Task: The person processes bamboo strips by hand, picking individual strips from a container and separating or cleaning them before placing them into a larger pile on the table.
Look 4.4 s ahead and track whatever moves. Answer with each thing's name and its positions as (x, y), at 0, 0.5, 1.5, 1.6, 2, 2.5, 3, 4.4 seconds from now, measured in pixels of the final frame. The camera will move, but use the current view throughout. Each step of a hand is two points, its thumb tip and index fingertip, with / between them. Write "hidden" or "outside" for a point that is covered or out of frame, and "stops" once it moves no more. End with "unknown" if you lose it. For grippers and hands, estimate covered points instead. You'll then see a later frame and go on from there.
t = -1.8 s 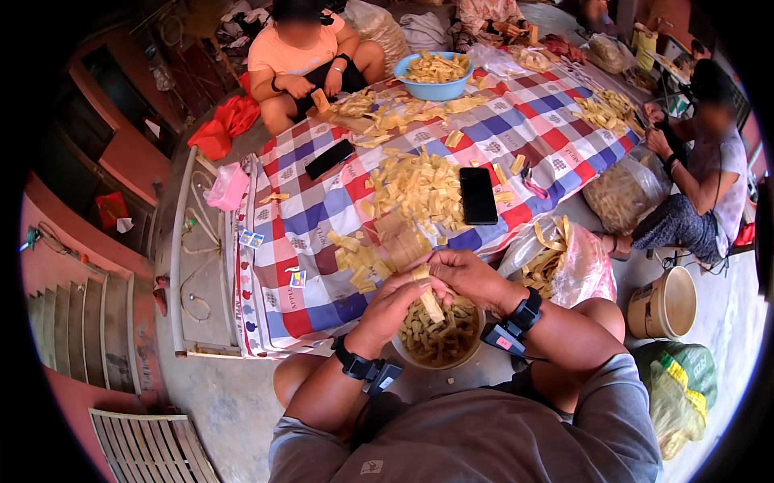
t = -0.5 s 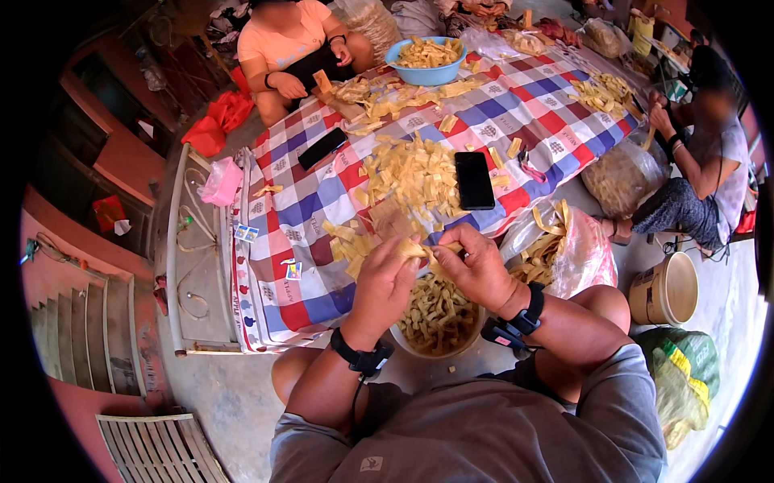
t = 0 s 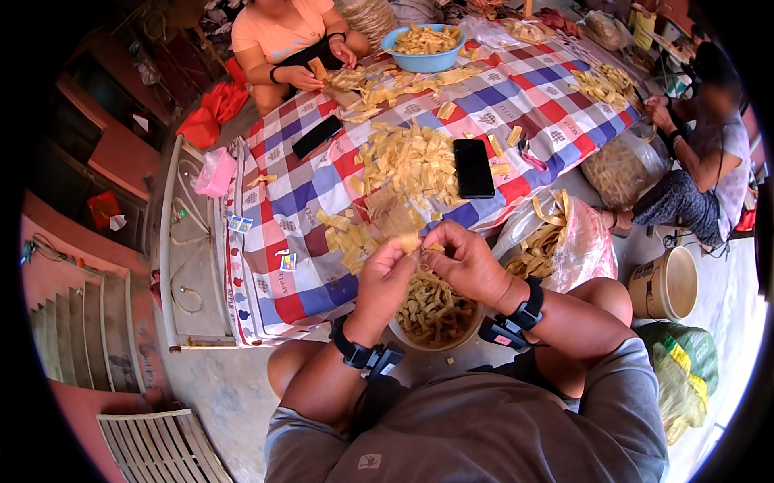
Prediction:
long pale yellow bamboo strip: (409, 244) (413, 247) (421, 258) (418, 260) (421, 260) (433, 247) (437, 277) (419, 276)
left hand: (416, 256)/(420, 243) (420, 258)/(424, 247) (422, 260)/(426, 251) (417, 258)/(419, 248) (421, 259)/(419, 248) (422, 267)/(422, 235) (430, 263)/(432, 257) (414, 257)/(418, 256)
right hand: (424, 258)/(425, 250) (434, 247)/(427, 243) (430, 263)/(419, 231) (426, 264)/(416, 235) (428, 250)/(425, 247) (447, 230)/(450, 233) (429, 257)/(431, 247) (430, 281)/(428, 278)

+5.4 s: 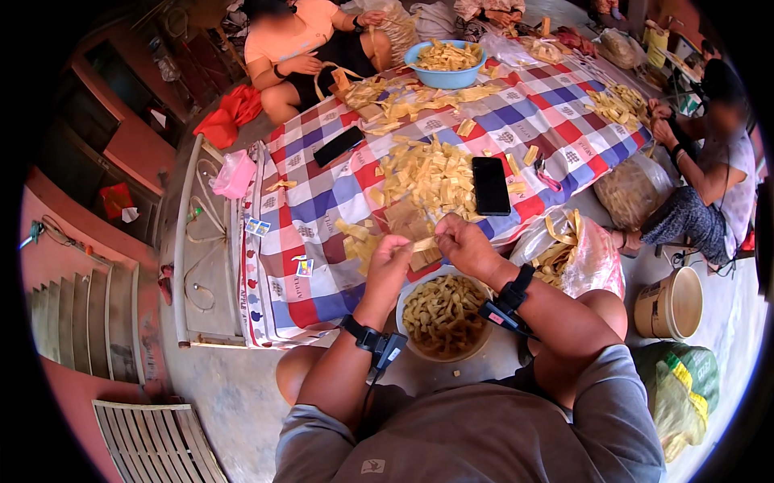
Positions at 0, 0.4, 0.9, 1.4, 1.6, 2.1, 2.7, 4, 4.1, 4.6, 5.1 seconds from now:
long pale yellow bamboo strip: (423, 245) (421, 242) (424, 247) (471, 250) (493, 245) (516, 227) (530, 219) (457, 237) (461, 234) (463, 262) (452, 253)
left hand: (410, 245)/(409, 244) (409, 245)/(409, 243) (399, 243)/(407, 249) (410, 292)/(410, 291) (369, 320)/(363, 314) (337, 325)/(323, 320) (336, 340)/(323, 329) (440, 271)/(444, 255) (446, 273)/(455, 266) (447, 236)/(476, 243) (448, 261)/(458, 269)
right hand: (439, 239)/(440, 234) (437, 233)/(437, 227) (446, 238)/(451, 233) (482, 255)/(478, 239) (501, 258)/(497, 238) (521, 242)/(525, 217) (533, 232)/(533, 212) (475, 215)/(475, 213) (479, 213)/(476, 213) (476, 271)/(460, 261) (469, 256)/(467, 258)

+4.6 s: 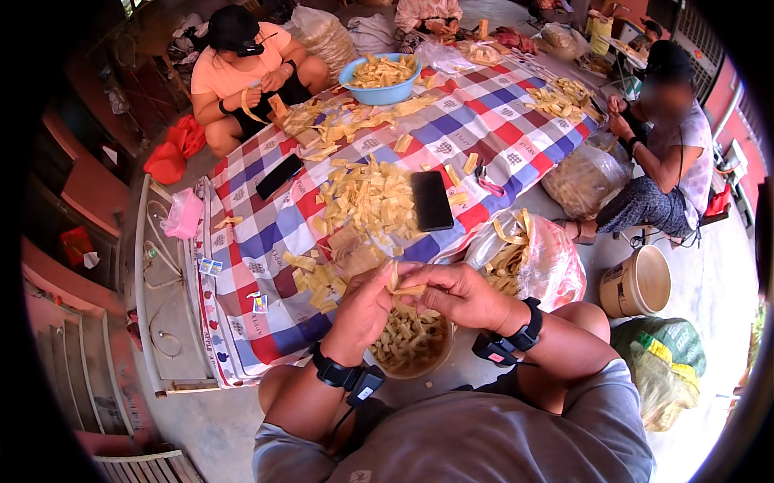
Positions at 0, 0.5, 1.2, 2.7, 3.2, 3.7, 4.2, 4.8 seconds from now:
long pale yellow bamboo strip: (405, 287) (394, 279) (411, 277) (426, 276) (410, 266) (414, 273) (425, 281) (426, 288)
left hand: (386, 264)/(416, 266) (391, 287)/(402, 293) (409, 286)/(415, 294) (427, 290)/(432, 271) (420, 281)/(419, 254) (422, 285)/(428, 276) (431, 293)/(433, 290) (428, 290)/(434, 285)
right hand: (420, 294)/(402, 287) (411, 279)/(410, 281) (426, 266)/(425, 256) (430, 273)/(423, 274) (431, 278)/(434, 275) (429, 276)/(428, 260) (447, 282)/(426, 258) (437, 287)/(424, 243)

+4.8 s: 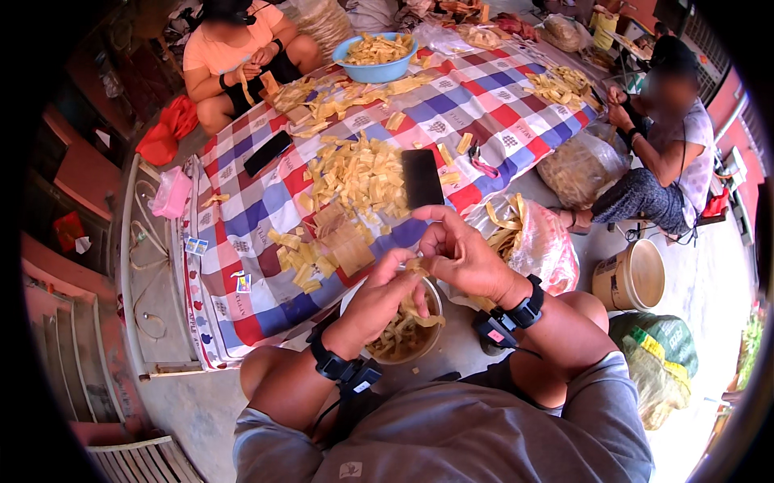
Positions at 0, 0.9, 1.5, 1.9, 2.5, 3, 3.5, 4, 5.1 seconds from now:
long pale yellow bamboo strip: (414, 268) (403, 264) (420, 268) (428, 302) (398, 250) (391, 283) (376, 273) (358, 247) (376, 244)
left hand: (415, 270)/(423, 265) (403, 273)/(401, 258) (418, 285)/(417, 247) (425, 280)/(425, 272) (387, 254)/(396, 237) (399, 262)/(406, 265) (369, 256)/(370, 248) (339, 245)/(336, 245) (369, 271)/(374, 279)
right hand: (426, 267)/(413, 220) (418, 262)/(417, 234) (434, 245)/(435, 254) (420, 265)/(428, 265) (419, 263)/(421, 268) (404, 288)/(404, 279) (387, 276)/(394, 274) (373, 245)/(374, 239) (385, 256)/(381, 238)

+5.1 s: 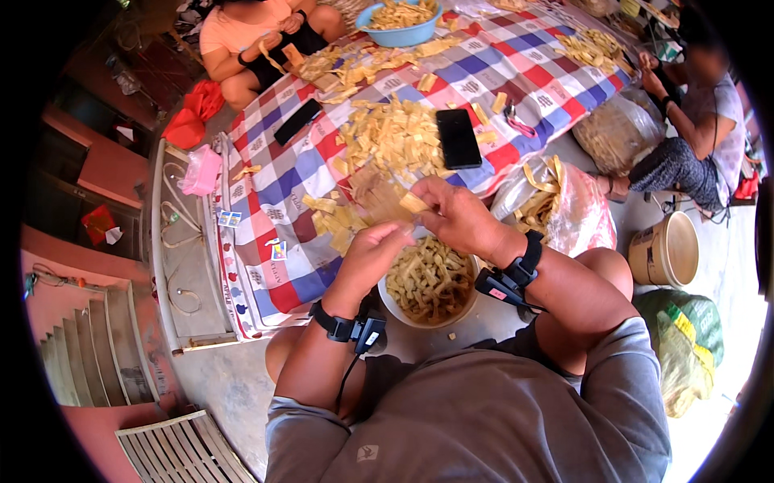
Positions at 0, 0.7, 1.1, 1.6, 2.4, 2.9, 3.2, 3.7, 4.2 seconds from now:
long pale yellow bamboo strip: (414, 203) (436, 198) (414, 234) (424, 218) (424, 205) (433, 217) (422, 215) (438, 241) (420, 213)
left hand: (407, 231)/(412, 239) (426, 217)/(436, 210) (396, 215)/(420, 212) (411, 238)/(428, 234) (417, 220)/(420, 206) (434, 232)/(442, 234) (413, 222)/(428, 216) (433, 234)/(441, 219) (418, 223)/(421, 201)
right hand: (423, 215)/(419, 196) (446, 196)/(443, 196) (434, 222)/(423, 209) (445, 212)/(440, 205) (442, 199)/(444, 188) (436, 203)/(440, 193) (431, 205)/(429, 212) (423, 220)/(411, 254) (437, 212)/(443, 207)

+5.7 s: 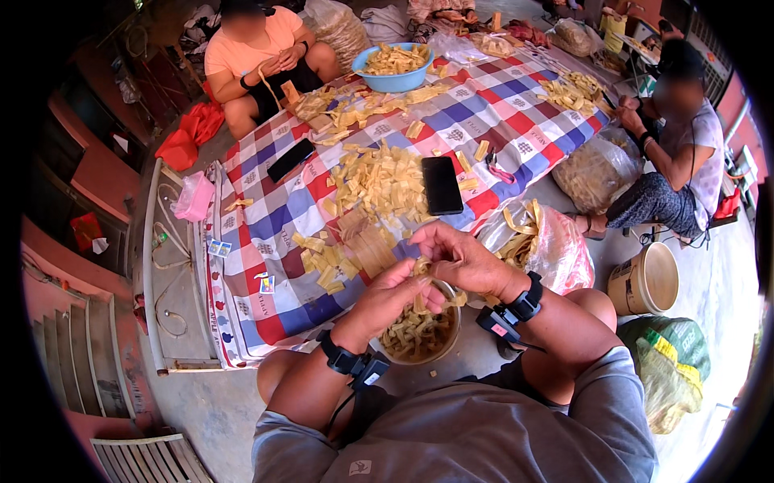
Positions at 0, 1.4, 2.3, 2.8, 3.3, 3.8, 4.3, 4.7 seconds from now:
long pale yellow bamboo strip: (422, 267) (429, 250) (387, 251) (389, 295) (393, 291) (384, 287) (374, 253) (374, 242)
left hand: (424, 274)/(432, 268) (417, 274)/(409, 243) (370, 250)/(378, 243) (394, 271)/(400, 267) (396, 273)/(400, 271) (380, 271)/(379, 261) (357, 246)/(357, 248) (360, 246)/(360, 248)
right hand: (431, 272)/(413, 242) (438, 231)/(439, 237) (403, 264)/(402, 269) (412, 292)/(414, 283) (407, 292)/(411, 280) (397, 295)/(401, 286) (390, 254)/(390, 247) (387, 240)/(388, 232)

